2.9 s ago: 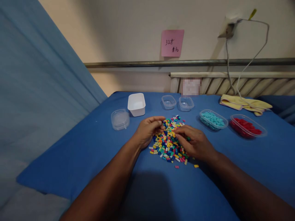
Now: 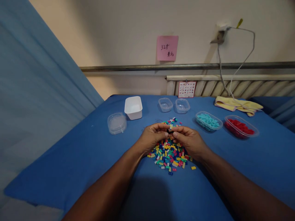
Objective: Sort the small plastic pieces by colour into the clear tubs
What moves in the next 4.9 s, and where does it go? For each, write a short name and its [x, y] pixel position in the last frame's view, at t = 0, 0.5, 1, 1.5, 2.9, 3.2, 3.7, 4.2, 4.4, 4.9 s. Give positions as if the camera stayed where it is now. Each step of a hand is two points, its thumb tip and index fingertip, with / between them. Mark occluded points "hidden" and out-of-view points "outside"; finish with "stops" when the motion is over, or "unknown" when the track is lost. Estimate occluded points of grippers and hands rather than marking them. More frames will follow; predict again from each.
small black plastic pieces: [170, 131] [170, 132] [170, 133] [171, 133] [171, 134] [171, 134] [171, 135] [157, 124] [144, 127] [142, 127]
left hand: [170, 135]/[169, 128] [172, 134]/[170, 129] [172, 136]/[170, 130] [173, 135]/[170, 131] [173, 134]/[171, 132] [173, 134]/[171, 132] [172, 136]/[171, 134] [158, 127]/[157, 122] [144, 127]/[146, 123] [142, 127]/[143, 125]
right hand: [172, 133]/[171, 130] [173, 134]/[170, 133] [174, 139]/[170, 136] [173, 139]/[171, 137] [173, 141]/[170, 139] [174, 139]/[170, 135] [172, 140]/[171, 139] [177, 132]/[176, 129] [187, 124]/[187, 122] [189, 124]/[188, 124]

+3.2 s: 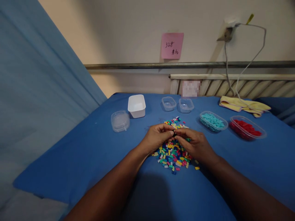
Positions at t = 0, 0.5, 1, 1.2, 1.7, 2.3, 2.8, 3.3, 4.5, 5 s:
pile of multicoloured plastic pieces: [174, 150] [174, 150] [174, 150] [174, 150] [174, 150] [189, 144] [187, 137] [186, 143] [180, 141] [174, 144]
small black plastic pieces: [175, 133] [175, 134] [160, 123] [147, 125] [145, 125] [143, 124] [143, 124] [143, 124] [143, 124] hidden
left hand: [177, 133]/[174, 130] [176, 135]/[175, 133] [162, 125]/[161, 120] [147, 126]/[149, 122] [145, 125]/[146, 124] [177, 140]/[170, 124] [205, 153]/[193, 132] [168, 145]/[162, 130] [189, 168]/[182, 145] [149, 111]/[153, 116]
right hand: [177, 138]/[174, 134] [176, 138]/[175, 138] [180, 131]/[179, 128] [191, 124]/[191, 122] [193, 123]/[192, 123] [205, 134]/[201, 131] [206, 130]/[199, 133] [206, 131]/[199, 135] [205, 132]/[199, 134] [235, 120]/[231, 114]

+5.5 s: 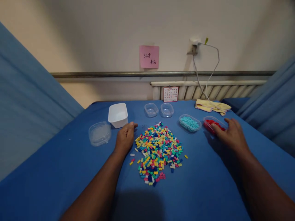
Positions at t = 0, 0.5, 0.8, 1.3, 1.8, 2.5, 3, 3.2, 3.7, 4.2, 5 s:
pile of multicoloured plastic pieces: [158, 150] [158, 150] [158, 150] [158, 150] [158, 150] [158, 150] [155, 155] [154, 155] [158, 151] [155, 156] [156, 156]
left hand: [134, 123]/[138, 126] [135, 124]/[139, 128] [134, 124]/[138, 128] [133, 124]/[138, 128] [134, 125]/[139, 129] [130, 124]/[137, 127] [128, 123]/[139, 121] [127, 122]/[139, 121] [122, 122]/[137, 123] [124, 122]/[139, 125] [127, 122]/[141, 126]
right hand: [213, 123]/[223, 119] [177, 152]/[176, 154] [184, 144]/[182, 144] [187, 122]/[185, 120] [158, 131]/[157, 131] [193, 122]/[193, 120] [161, 151]/[157, 137] [156, 169]/[149, 148] [150, 202]/[139, 167] [169, 175]/[161, 152] [167, 173]/[160, 151]

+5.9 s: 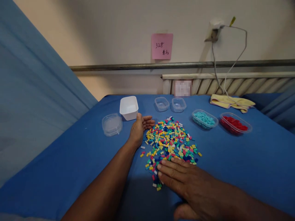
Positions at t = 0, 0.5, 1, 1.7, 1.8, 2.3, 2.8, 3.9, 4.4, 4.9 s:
pile of multicoloured plastic pieces: [170, 146] [166, 150] [170, 146] [171, 149] [170, 149] [170, 150] [171, 150] [166, 153] [167, 153] [166, 157]
clear tub of red pieces: [235, 124] [235, 124] [235, 124] [232, 121] [228, 119] [217, 106] [217, 108] stops
clear tub of turquoise pieces: [205, 119] [205, 119] [205, 119] [205, 119] [205, 119] [205, 119] [201, 118] [204, 110] stops
left hand: [139, 112]/[152, 118] [140, 113]/[152, 118] [145, 114]/[154, 118] [170, 142]/[170, 129] [169, 141]/[170, 128] [171, 145]/[168, 129] [172, 147]/[170, 134] [167, 142]/[164, 129] [149, 121]/[153, 119] [140, 116]/[146, 118]
right hand: outside/[157, 175] [181, 168]/[174, 142] [184, 215]/[164, 167] [230, 122]/[240, 117] [226, 121]/[234, 117] [216, 106]/[220, 102] [209, 126]/[208, 125] [171, 165]/[163, 138] [166, 123]/[163, 118] [165, 149]/[155, 135]

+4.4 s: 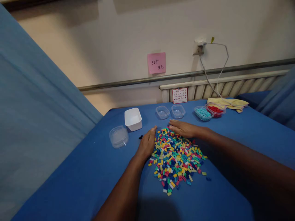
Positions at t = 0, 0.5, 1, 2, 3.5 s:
pile of multicoloured plastic pieces: [174, 158] [173, 162] [176, 164] [177, 160] [182, 157]
empty clear tub: [178, 111] [178, 111] [178, 111] [190, 119] [203, 122]
left hand: [154, 129]/[157, 127] [145, 125]/[150, 127] [170, 140]/[171, 135] [160, 131]/[164, 132] [174, 152]/[166, 139]
right hand: [169, 129]/[166, 125] [171, 154]/[161, 142] [181, 153]/[174, 138] [199, 124]/[194, 121] [204, 162]/[200, 161]

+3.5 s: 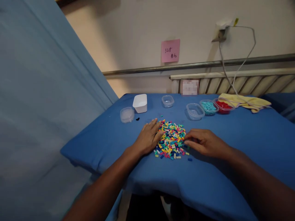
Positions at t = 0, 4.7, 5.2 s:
pile of multicoloured plastic pieces: [171, 139] [165, 139] [165, 139]
left hand: [163, 132]/[161, 122] [138, 150]/[140, 147] [139, 151]/[141, 148]

